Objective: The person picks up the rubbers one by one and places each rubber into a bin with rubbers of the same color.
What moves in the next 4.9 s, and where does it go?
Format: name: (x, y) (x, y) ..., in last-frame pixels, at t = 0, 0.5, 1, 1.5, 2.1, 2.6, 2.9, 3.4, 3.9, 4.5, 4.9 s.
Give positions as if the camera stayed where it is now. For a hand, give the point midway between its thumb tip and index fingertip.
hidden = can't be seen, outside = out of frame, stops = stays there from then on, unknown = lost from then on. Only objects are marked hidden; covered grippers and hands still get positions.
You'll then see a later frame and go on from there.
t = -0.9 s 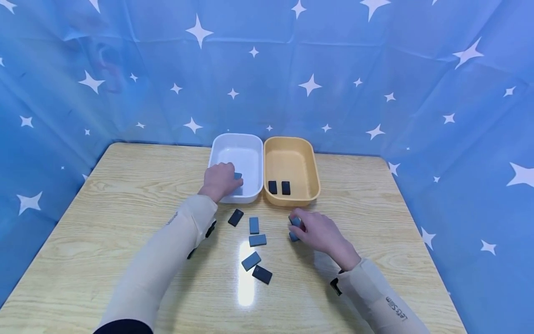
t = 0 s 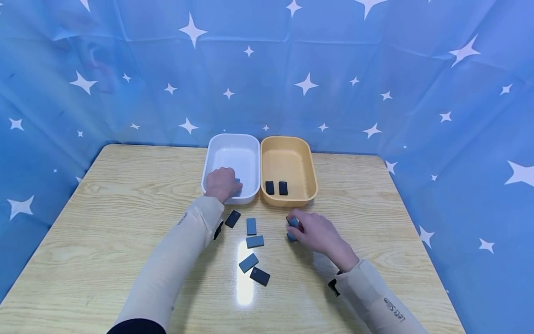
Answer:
left hand: (241, 186) (244, 184) (242, 169) (235, 166) (230, 179) (215, 187) (205, 188) (198, 195) (196, 200) stops
right hand: (294, 226) (295, 227) (295, 227) (296, 227) (296, 227) (297, 227) (296, 227) (296, 228) (294, 228) (271, 225) (251, 223)

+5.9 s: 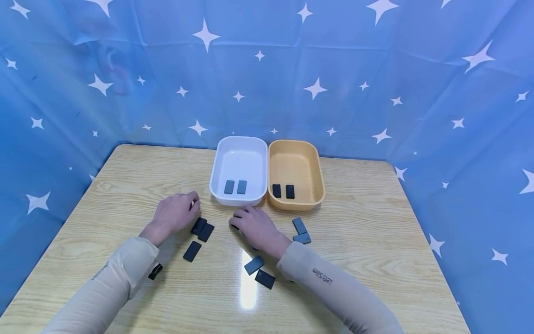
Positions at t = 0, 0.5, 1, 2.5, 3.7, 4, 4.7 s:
black rubber: (237, 224) (236, 224) (236, 226) (264, 221) (304, 179) (303, 181) (299, 193)
right hand: (242, 224) (242, 222) (241, 222) (268, 220) (312, 181) (310, 184) (310, 191)

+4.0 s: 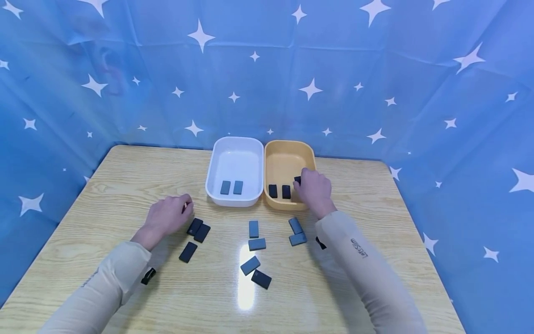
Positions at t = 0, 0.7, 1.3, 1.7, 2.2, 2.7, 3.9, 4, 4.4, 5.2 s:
black rubber: (299, 181) (295, 193) (294, 194) (299, 192) stops
left hand: (197, 205) (196, 206) (195, 206) (194, 206) (198, 206) (199, 206) (249, 222) (252, 222) (257, 224) (265, 228)
right hand: (306, 184) (306, 191) (304, 192) (310, 185) (318, 192) (318, 200) (317, 223) stops

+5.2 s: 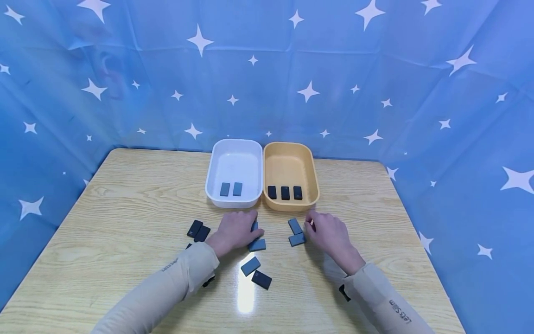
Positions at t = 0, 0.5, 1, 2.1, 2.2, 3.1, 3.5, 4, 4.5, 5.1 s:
blue-grey rubber: (255, 227) (255, 227) (252, 229) (248, 185) (248, 182) (252, 185) (252, 188) stops
left hand: (264, 229) (262, 229) (260, 230) (257, 184) (258, 182) (260, 188) (261, 189) (260, 189) (260, 187) (250, 173)

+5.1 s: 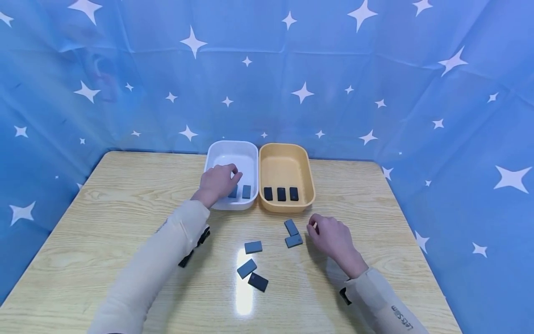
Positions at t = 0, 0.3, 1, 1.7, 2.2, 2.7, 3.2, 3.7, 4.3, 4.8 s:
black rubber: (258, 282) (258, 282) (258, 282) (258, 282) (258, 282) (258, 282) (258, 280) (258, 280) (260, 275) (265, 263)
left hand: (245, 175) (241, 183) (232, 210) (227, 220) (229, 224) stops
right hand: (317, 227) (316, 227) (315, 227) (302, 233) (278, 259) (266, 273) (260, 283) (260, 283) (263, 276) (268, 263)

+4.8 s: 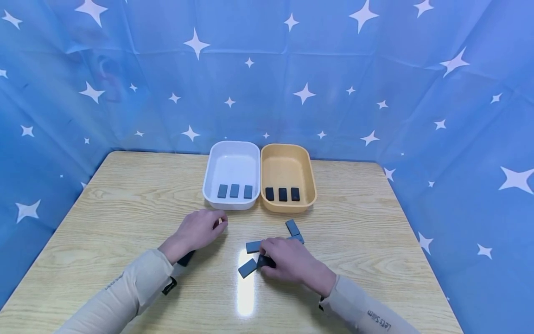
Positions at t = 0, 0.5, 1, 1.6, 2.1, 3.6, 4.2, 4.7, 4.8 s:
black rubber: (266, 263) (272, 248) (280, 229) (283, 208) (282, 192) (274, 174) (270, 178) stops
right hand: (269, 263) (274, 249) (283, 229) (287, 210) (287, 192) (281, 173) (276, 175) stops

